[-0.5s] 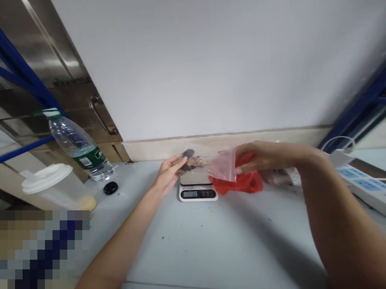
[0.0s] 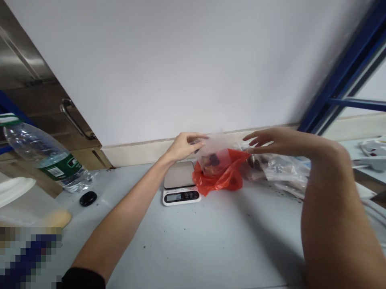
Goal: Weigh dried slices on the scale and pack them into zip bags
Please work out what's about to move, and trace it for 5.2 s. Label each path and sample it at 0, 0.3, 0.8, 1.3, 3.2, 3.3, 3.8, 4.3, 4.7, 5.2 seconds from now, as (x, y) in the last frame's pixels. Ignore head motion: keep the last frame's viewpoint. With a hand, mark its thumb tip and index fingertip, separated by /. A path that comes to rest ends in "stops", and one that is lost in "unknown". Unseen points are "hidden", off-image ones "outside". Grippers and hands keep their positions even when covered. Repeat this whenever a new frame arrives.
clear zip bag: (213, 154) (218, 154) (218, 140) (220, 134) (152, 188) stops
clear zip bag: hidden hidden hidden hidden (266, 157) (266, 157) (275, 148) (198, 159) (170, 156) (171, 163)
left hand: (204, 144)/(210, 140) (214, 138)/(220, 138) (215, 126)/(221, 126) (213, 120)/(216, 120) (194, 177)/(204, 167) (204, 177)/(213, 169) (212, 161)/(215, 159) (190, 142)/(185, 142) (160, 142)/(152, 143) (160, 152)/(153, 138)
right hand: (245, 151)/(239, 142) (233, 148)/(228, 151) (227, 128)/(224, 130) (221, 145)/(219, 141) (254, 138)/(254, 137) (257, 144)/(258, 142) (260, 132)/(261, 134) (184, 139)/(187, 139) (186, 152)/(185, 152) (181, 161)/(197, 163)

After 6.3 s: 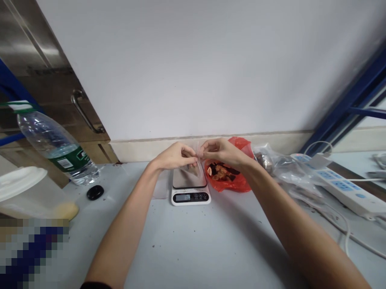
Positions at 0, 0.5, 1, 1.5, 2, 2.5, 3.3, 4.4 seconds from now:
clear zip bag: (193, 165) (199, 158) (211, 148) (227, 141) (236, 146) (239, 139) (183, 150) (152, 185)
left hand: (198, 162)/(199, 167) (192, 153)/(189, 157) (200, 137)/(200, 135) (208, 134)/(196, 124) (227, 139)/(222, 136) (218, 140)/(212, 124) (174, 143)/(174, 144) (163, 182)/(168, 169)
right hand: (197, 158)/(200, 158) (215, 154)/(218, 146) (214, 160)/(204, 143) (248, 157)/(248, 164) (244, 161)/(240, 160) (248, 148)/(250, 153) (201, 156)/(203, 153) (155, 205)/(155, 205)

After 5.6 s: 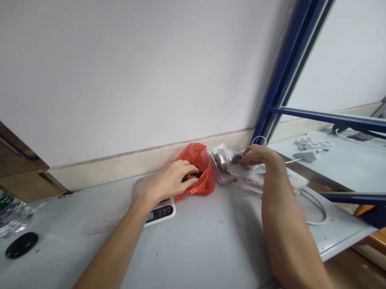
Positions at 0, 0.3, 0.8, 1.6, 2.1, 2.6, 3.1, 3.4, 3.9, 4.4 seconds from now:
clear zip bag: hidden (236, 153) (180, 159) (146, 176) (140, 183) (149, 168) (155, 163) (166, 155) (165, 164) (138, 152)
left hand: (195, 178)/(199, 180) (196, 170)/(201, 166) (175, 145)/(171, 149) (158, 160)/(155, 158) (165, 175)/(168, 180) (150, 164)/(153, 168) (162, 151)/(164, 152) (162, 150)/(159, 143) (176, 151)/(173, 149) (147, 143)/(145, 143)

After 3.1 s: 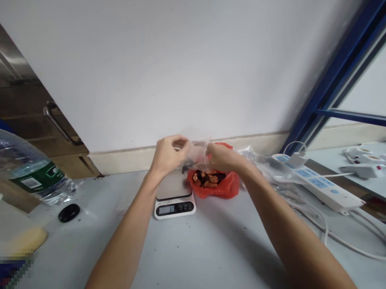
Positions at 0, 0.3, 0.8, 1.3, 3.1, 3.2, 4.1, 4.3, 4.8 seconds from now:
clear zip bag: (194, 155) (203, 149) (210, 157) (184, 142) (130, 199) (147, 197) stops
clear zip bag: hidden hidden hidden hidden hidden hidden hidden (278, 145) (209, 144)
left hand: (189, 146)/(190, 147) (188, 144)/(185, 137) (204, 147)/(200, 144) (178, 136)/(174, 136) (154, 190)/(155, 170) unknown
right hand: (201, 167)/(195, 154) (212, 159)/(206, 136) (230, 158)/(225, 152) (208, 152)/(211, 153) (183, 187)/(171, 182) (207, 167)/(197, 161) unknown

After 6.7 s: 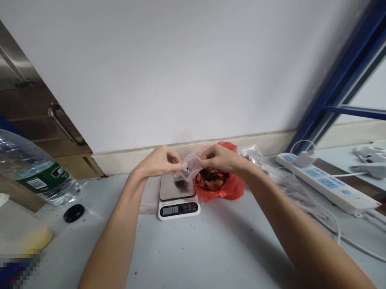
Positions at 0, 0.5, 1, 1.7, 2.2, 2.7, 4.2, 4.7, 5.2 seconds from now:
clear zip bag: (186, 170) (195, 158) (214, 145) (227, 145) (163, 153) (129, 195) (155, 196) stops
left hand: (181, 169)/(181, 175) (189, 150)/(186, 156) (190, 140)/(182, 133) (215, 137)/(208, 133) (151, 158)/(147, 160) (130, 182)/(124, 184) (198, 164)/(203, 161) (229, 175)/(233, 178) (233, 175)/(236, 177)
right hand: (201, 166)/(209, 166) (201, 169)/(191, 156) (228, 164)/(221, 162) (227, 170)/(220, 162) (190, 148)/(193, 149) (139, 205)/(139, 208) (247, 152)/(246, 153) unknown

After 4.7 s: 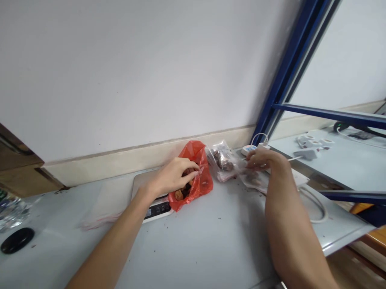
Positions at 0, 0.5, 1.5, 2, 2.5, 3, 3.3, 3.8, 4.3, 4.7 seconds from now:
clear zip bag: (252, 179) (253, 175) (173, 154) (157, 164) (163, 175) (165, 160) (170, 169) (173, 152) (177, 159) (176, 159)
left hand: (197, 172)/(202, 175) (199, 172)/(204, 173) (155, 151)/(157, 132) (137, 149)/(135, 137) (168, 173)/(168, 182) (153, 164)/(152, 171) (168, 159)/(168, 167) (160, 147)/(152, 136) (172, 146)/(169, 145) (172, 141)/(172, 142)

